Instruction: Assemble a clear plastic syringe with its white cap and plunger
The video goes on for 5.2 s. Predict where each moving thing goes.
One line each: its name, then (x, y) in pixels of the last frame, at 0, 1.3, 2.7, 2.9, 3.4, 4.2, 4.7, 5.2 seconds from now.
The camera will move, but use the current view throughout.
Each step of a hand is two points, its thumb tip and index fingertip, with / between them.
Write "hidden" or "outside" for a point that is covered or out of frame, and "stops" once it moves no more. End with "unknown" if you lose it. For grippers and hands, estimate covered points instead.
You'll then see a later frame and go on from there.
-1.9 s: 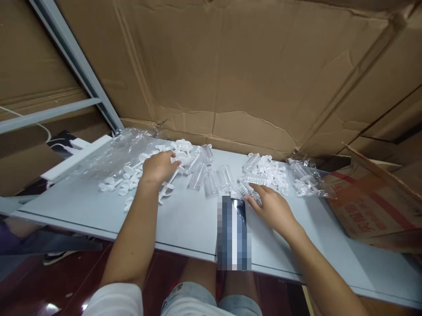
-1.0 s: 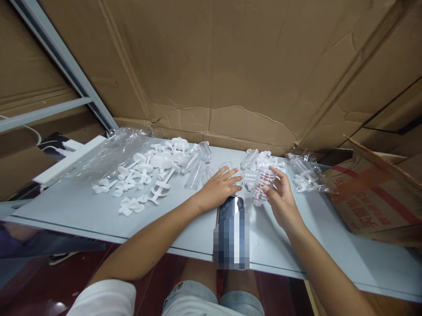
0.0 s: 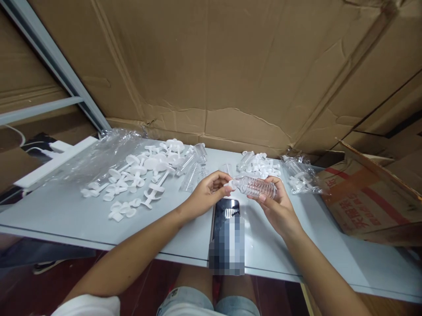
clear ribbed syringe barrel: (256, 187) (246, 193) (247, 197) (247, 198) (246, 198) (252, 199) (250, 204) (240, 206)
white syringe cap: (231, 184) (225, 186) (223, 188) (225, 188) (223, 186) (224, 191) (226, 200) hidden
left hand: (233, 187)/(232, 183) (227, 180)/(223, 191) (224, 180)/(218, 196) (226, 184)/(218, 195) (222, 178)/(213, 195) (224, 190)/(217, 199) (232, 205)/(223, 198) (223, 186)/(211, 202)
right hand: (260, 194)/(267, 184) (256, 204)/(250, 200) (255, 208)/(251, 200) (252, 208)/(249, 195) (249, 208)/(252, 194) (251, 210)/(254, 190) (257, 203)/(249, 197) (244, 217)/(242, 205)

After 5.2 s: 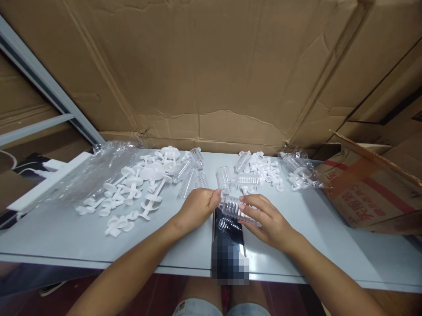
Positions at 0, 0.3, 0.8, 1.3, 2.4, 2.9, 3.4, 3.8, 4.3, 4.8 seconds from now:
clear ribbed syringe barrel: (239, 210) (245, 211) (244, 213) (239, 212) (243, 214) (242, 209) (256, 198) (257, 202) stops
white syringe cap: hidden hidden hidden hidden hidden hidden (224, 187) (221, 192) (223, 197) (221, 197)
left hand: (220, 190)/(210, 208) (220, 194)/(214, 208) (221, 202)/(217, 210) (221, 187)/(217, 209) (220, 203)/(213, 211) (214, 184)/(215, 203) (224, 193)/(224, 184) (226, 198)/(227, 188) (225, 204)/(222, 198) (222, 204)/(224, 198)
right hand: (244, 221)/(240, 209) (243, 219)/(246, 202) (246, 208)/(244, 210) (243, 222)/(238, 211) (241, 226)/(238, 203) (249, 215)/(241, 202) (253, 208)/(260, 190) (254, 211)/(260, 196) (255, 213)/(259, 195) (255, 213)/(256, 198)

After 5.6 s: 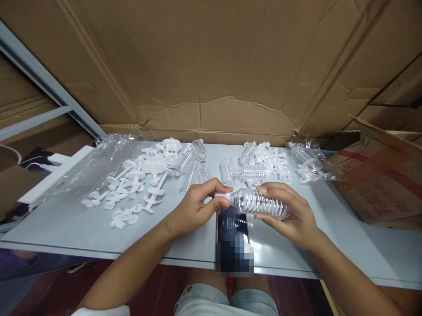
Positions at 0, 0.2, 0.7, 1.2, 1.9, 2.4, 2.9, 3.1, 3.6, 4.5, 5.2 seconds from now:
clear ribbed syringe barrel: (261, 204) (262, 202) (263, 203) (269, 192) (234, 206) (235, 203) (231, 207) (230, 206) (231, 204) (230, 204) (232, 212)
white syringe cap: (224, 197) (225, 195) (233, 202) (237, 182) (259, 202) (267, 198) (258, 208) (265, 210) (267, 211) (269, 212) (264, 213)
left hand: (227, 200)/(229, 200) (230, 203)/(230, 197) (235, 216)/(236, 209) (235, 200)/(239, 179) (249, 226)/(240, 194) (242, 219)/(244, 189) (236, 194)/(233, 200) (235, 192)/(233, 198) (237, 199)/(234, 196) (237, 207)/(235, 196) (236, 229)/(241, 205)
right hand: (258, 215)/(261, 195) (258, 214)/(262, 194) (265, 204)/(257, 198) (266, 205)/(268, 185) (255, 212)/(254, 202) (263, 198)/(259, 198) (258, 215)/(254, 209) (256, 217)/(255, 206) (256, 218)/(257, 202) (258, 220)/(257, 204) (268, 213)/(258, 218)

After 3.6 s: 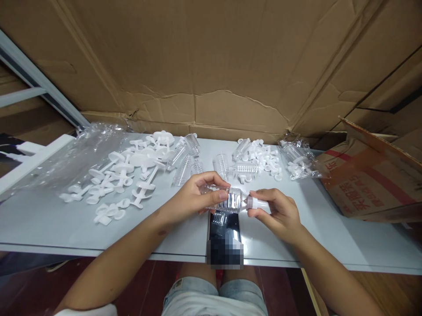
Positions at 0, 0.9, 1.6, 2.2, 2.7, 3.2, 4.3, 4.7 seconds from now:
clear ribbed syringe barrel: (224, 198) (223, 199) (225, 207) (228, 195) (225, 196) (225, 195) (227, 199) (228, 201)
white syringe cap: (260, 205) (261, 206) (256, 208) (268, 196) (259, 197) (258, 195) (260, 196) (261, 202)
left hand: (231, 193)/(227, 190) (230, 202)/(229, 191) (229, 223)/(234, 200) (228, 202)/(227, 187) (227, 203)/(227, 187) (227, 203)/(228, 188) (231, 216)/(235, 201) (230, 216)/(230, 196)
right hand: (248, 213)/(250, 197) (251, 214)/(250, 198) (261, 207)/(250, 212) (263, 204)/(263, 189) (256, 205)/(252, 191) (254, 203)/(249, 190) (260, 197)/(253, 191) (255, 206)/(250, 194)

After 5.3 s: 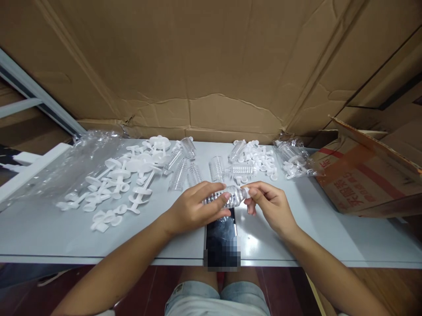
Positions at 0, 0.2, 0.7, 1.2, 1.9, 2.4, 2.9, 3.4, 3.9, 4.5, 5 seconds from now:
clear ribbed syringe barrel: (223, 199) (225, 201) (229, 216) (230, 208) (233, 207) (233, 205) (231, 200) (231, 208) (232, 205) (232, 202) (228, 208)
white syringe cap: (249, 192) (253, 197) (261, 216) hidden hidden hidden hidden hidden hidden hidden hidden
left hand: (226, 213)/(229, 199) (228, 218)/(229, 198) (237, 210)/(242, 207) (236, 226)/(241, 202) (233, 226)/(239, 206) (233, 206)/(234, 195) (234, 209)/(233, 192) (236, 226)/(238, 203) (234, 204)/(233, 196) (233, 197)/(233, 195) (233, 221)/(236, 204)
right hand: (249, 189)/(243, 192) (251, 193)/(247, 198) (254, 213)/(258, 220) (251, 189)/(260, 208) (255, 183)/(260, 204) (261, 195)/(263, 212) (260, 186)/(262, 206) (253, 186)/(255, 205) (261, 194)/(261, 212) (260, 195)/(259, 209) (246, 185)/(249, 205)

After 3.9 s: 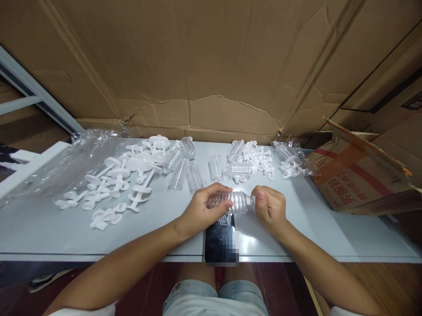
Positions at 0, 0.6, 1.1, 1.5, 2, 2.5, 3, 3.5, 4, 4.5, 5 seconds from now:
clear ribbed syringe barrel: (230, 202) (231, 200) (226, 205) (233, 202) (233, 207) (235, 201) (235, 210) (239, 210) (241, 210) (240, 193) (249, 173)
white syringe cap: hidden hidden hidden hidden hidden hidden (270, 213) (275, 210) (270, 195) (265, 180) (275, 175)
left hand: (233, 200)/(231, 193) (232, 194)/(231, 193) (231, 217)/(234, 200) (232, 193)/(234, 194) (236, 217)/(236, 198) (232, 197)/(235, 189) (235, 208)/(237, 199) (241, 217)/(241, 199) (241, 225)/(246, 200) (239, 219)/(248, 196) (169, 161)/(164, 155)
right hand: (258, 192)/(258, 209) (257, 192)/(256, 206) (243, 184)/(247, 203) (261, 191)/(257, 205) (255, 184)/(249, 202) (265, 193)/(257, 206) (265, 237)/(262, 212) (266, 197)/(272, 216) (263, 186)/(265, 206) (256, 187)/(244, 193) (262, 172)/(252, 176)

